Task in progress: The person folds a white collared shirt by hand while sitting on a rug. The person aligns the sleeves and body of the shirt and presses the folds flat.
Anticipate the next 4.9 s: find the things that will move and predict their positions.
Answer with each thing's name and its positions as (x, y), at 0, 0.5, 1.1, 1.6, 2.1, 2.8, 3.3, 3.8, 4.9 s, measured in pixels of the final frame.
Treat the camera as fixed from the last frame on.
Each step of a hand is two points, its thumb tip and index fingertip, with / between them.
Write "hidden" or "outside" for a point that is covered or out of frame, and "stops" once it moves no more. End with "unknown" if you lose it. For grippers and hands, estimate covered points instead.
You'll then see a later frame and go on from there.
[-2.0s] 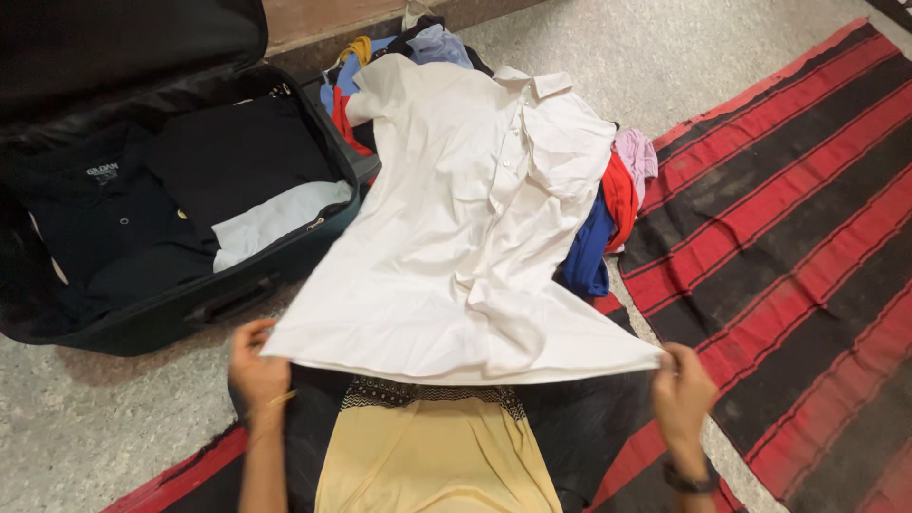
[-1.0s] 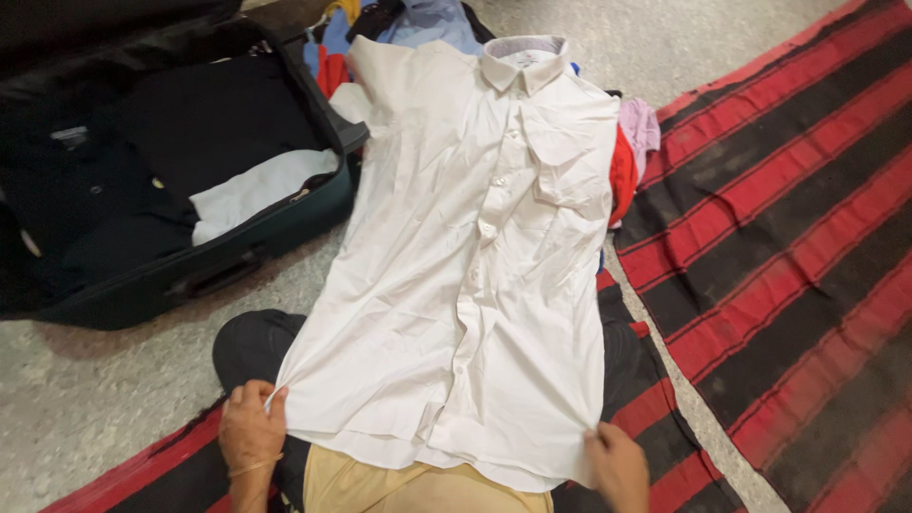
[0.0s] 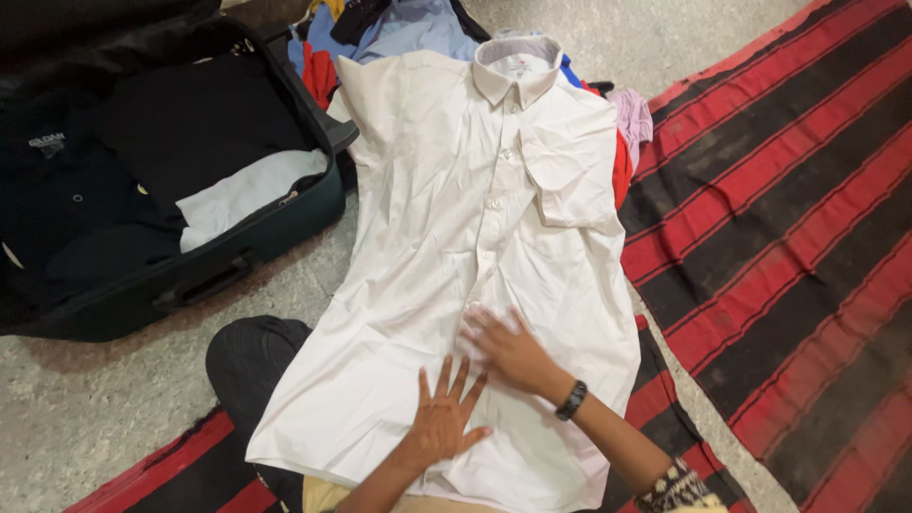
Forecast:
white collared shirt: (470, 271) (463, 262) (468, 251) (453, 253) (448, 272) (345, 337) (534, 60) (549, 135) (479, 248)
left hand: (489, 434)/(484, 373) (469, 443)/(464, 388) (460, 299)/(452, 257) (527, 258)/(502, 218) (481, 195)/(468, 185) (150, 284)/(144, 271) outside (180, 155)/(110, 110) (402, 297)/(398, 256)
right hand: (474, 365)/(459, 327) (580, 217)/(593, 212) (601, 275)/(626, 248) (547, 304)/(556, 279) (481, 388)/(483, 358) (588, 382)/(599, 358) outside outside (595, 259)/(601, 232)

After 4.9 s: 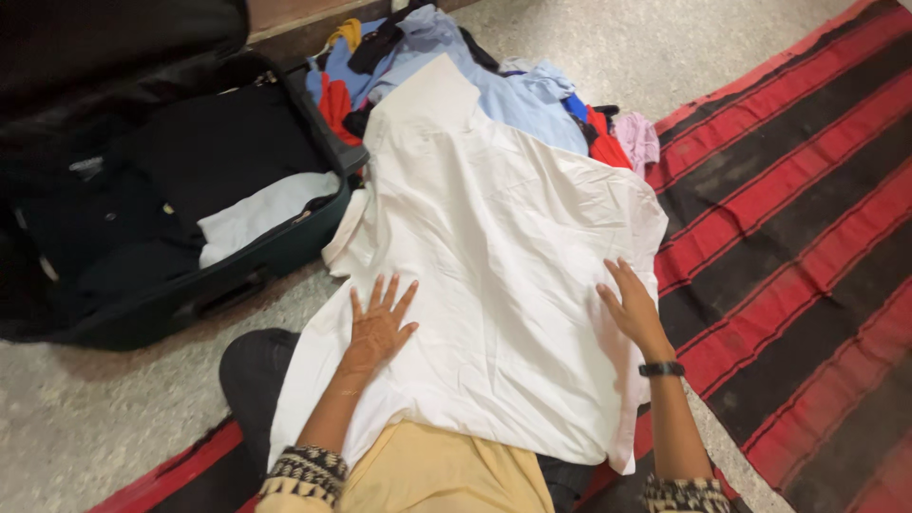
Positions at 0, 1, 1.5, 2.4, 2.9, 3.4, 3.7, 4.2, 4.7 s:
white collared shirt: (484, 278) (490, 269) (484, 275) (497, 287) (505, 232) (483, 236) (498, 235) (500, 349) (472, 389)
left hand: (408, 325)/(405, 284) (395, 351)/(379, 317) (380, 370)/(360, 335) (300, 359)/(309, 351) (368, 186)/(375, 179) (337, 285)/(327, 285) (344, 277)/(336, 270) (264, 403)/(255, 387) (285, 395)/(277, 375)
right hand: (600, 289)/(606, 263) (645, 186)/(648, 183) (638, 261)/(652, 230) (668, 451)/(669, 442) (724, 308)/(732, 306) (656, 377)/(631, 389) (677, 352)/(683, 344) (768, 471)/(781, 448) (594, 349)/(613, 323)

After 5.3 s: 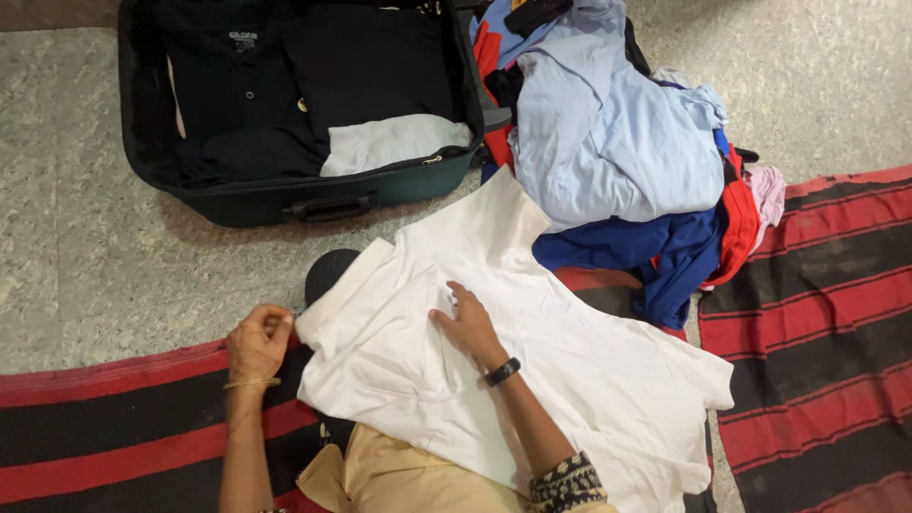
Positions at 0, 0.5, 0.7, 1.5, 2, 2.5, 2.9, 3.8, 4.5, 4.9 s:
white collared shirt: (513, 363) (529, 369) (514, 371) (519, 356) (497, 359) (470, 355) (493, 367) (494, 354) (517, 363) (499, 403)
left hand: (291, 314)/(285, 310) (391, 346)/(380, 310) (372, 332)/(366, 320) (442, 362)/(450, 324) (378, 425)/(391, 374) (345, 422)/(346, 417) (370, 404)/(387, 394) (507, 197)/(502, 197) (463, 238)/(482, 234) (399, 449)/(422, 396)
right hand: (434, 316)/(452, 284) (492, 310)/(491, 291) (476, 316)/(474, 310) (418, 433)/(415, 388) (644, 463)/(679, 449) (661, 498)/(674, 490) (659, 477)/(698, 475) (680, 368)/(693, 332) (777, 398)/(774, 389) (736, 475)/(737, 459)

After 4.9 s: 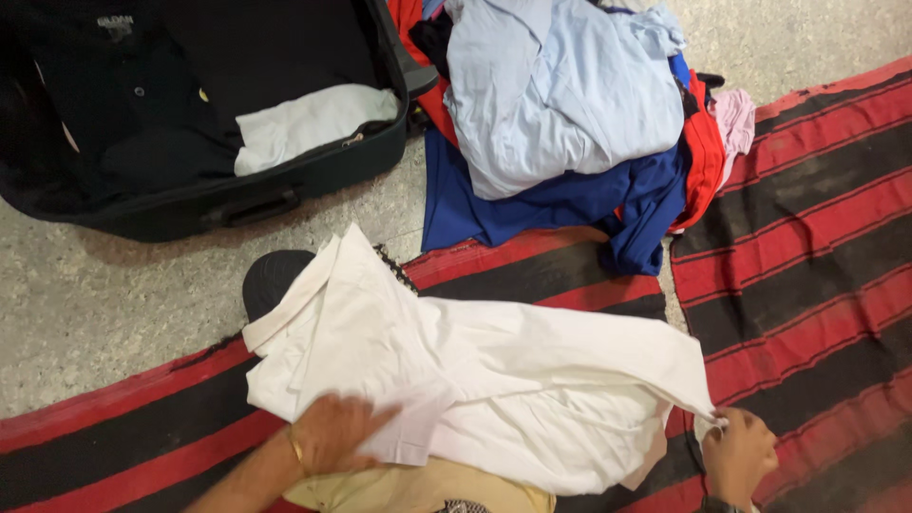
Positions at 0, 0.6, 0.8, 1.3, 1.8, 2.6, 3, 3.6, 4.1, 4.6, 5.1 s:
white collared shirt: (477, 388) (450, 367) (420, 358) (420, 356) (414, 371) (456, 357) (447, 363) (428, 369) (432, 362) (427, 366) (414, 376)
left hand: (376, 451)/(395, 394) (280, 257)/(259, 247) (217, 280)/(197, 275) (377, 413)/(378, 339) (311, 429)/(333, 400) (324, 230)/(308, 238) (341, 314)/(336, 269) (283, 403)/(244, 392) (266, 373)/(270, 373) (266, 342)/(292, 341) (298, 340)/(270, 320)
right hand: (719, 428)/(720, 413) (678, 335)/(687, 322) (681, 327)/(685, 323) (663, 408)/(684, 380) (673, 436)/(668, 421) (733, 295)/(727, 317) (667, 346)/(675, 330) (368, 465)/(344, 401) (354, 390)/(342, 380) (331, 427)/(313, 413) (420, 289)/(404, 289)

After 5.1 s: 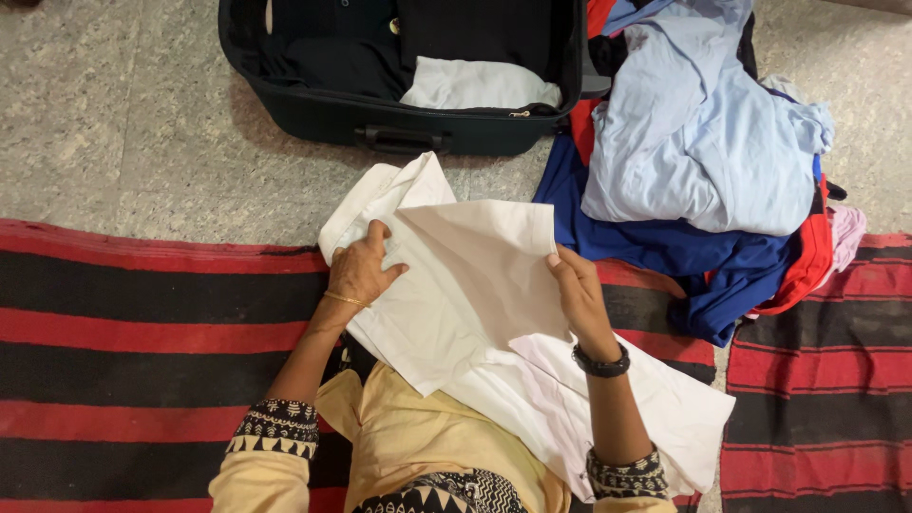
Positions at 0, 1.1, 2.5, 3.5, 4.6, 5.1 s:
white collared shirt: (506, 335) (503, 326) (503, 340) (494, 324) (524, 338) (558, 266)
left hand: (405, 263)/(387, 236) (405, 260)/(389, 254) (446, 259)/(450, 221) (482, 417)/(511, 398) (369, 232)/(341, 209) (384, 203)/(363, 195)
right hand: (552, 257)/(532, 253) (487, 251)/(493, 228) (494, 328)/(519, 299) (651, 419)/(680, 399) (792, 442)/(788, 437) (842, 312)/(902, 305)

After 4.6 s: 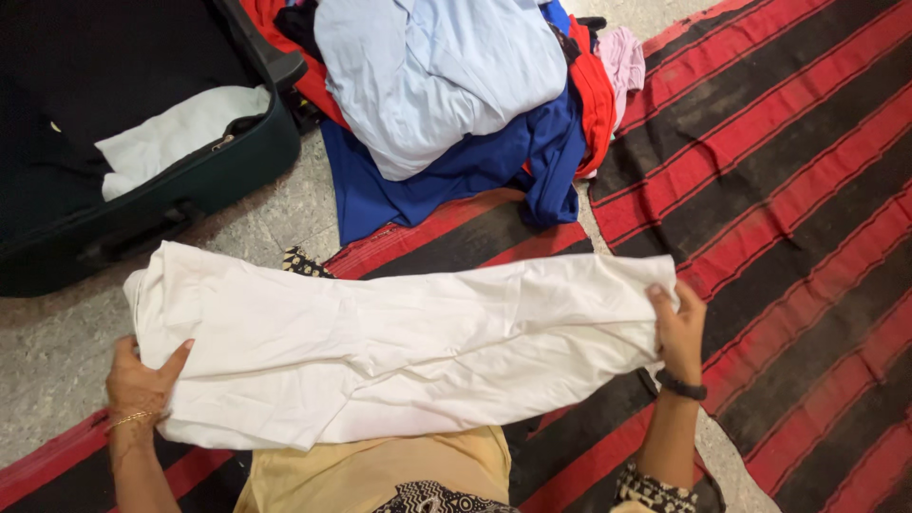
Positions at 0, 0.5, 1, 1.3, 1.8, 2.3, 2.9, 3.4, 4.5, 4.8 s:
white collared shirt: (392, 349) (373, 270) (369, 269) (373, 265) (358, 277) (356, 272) (357, 275) (351, 267) (352, 278) (345, 278)
left hand: (193, 347)/(150, 344) (169, 320)/(146, 324) (372, 329)/(372, 322) (368, 335)/(372, 328) (406, 340)/(412, 313) (410, 343)/(415, 327) (403, 340)/(414, 321) (385, 274)/(389, 269) (437, 317)/(422, 281) (439, 288)/(433, 274)
right hand: (653, 288)/(651, 284) (631, 152)/(665, 120) (386, 315)/(374, 289) (450, 245)/(459, 223) (485, 220)/(483, 214) (484, 200)/(485, 193) (552, 205)/(561, 195) (563, 174)/(580, 166) (563, 176)/(568, 161) (547, 173)/(536, 142)

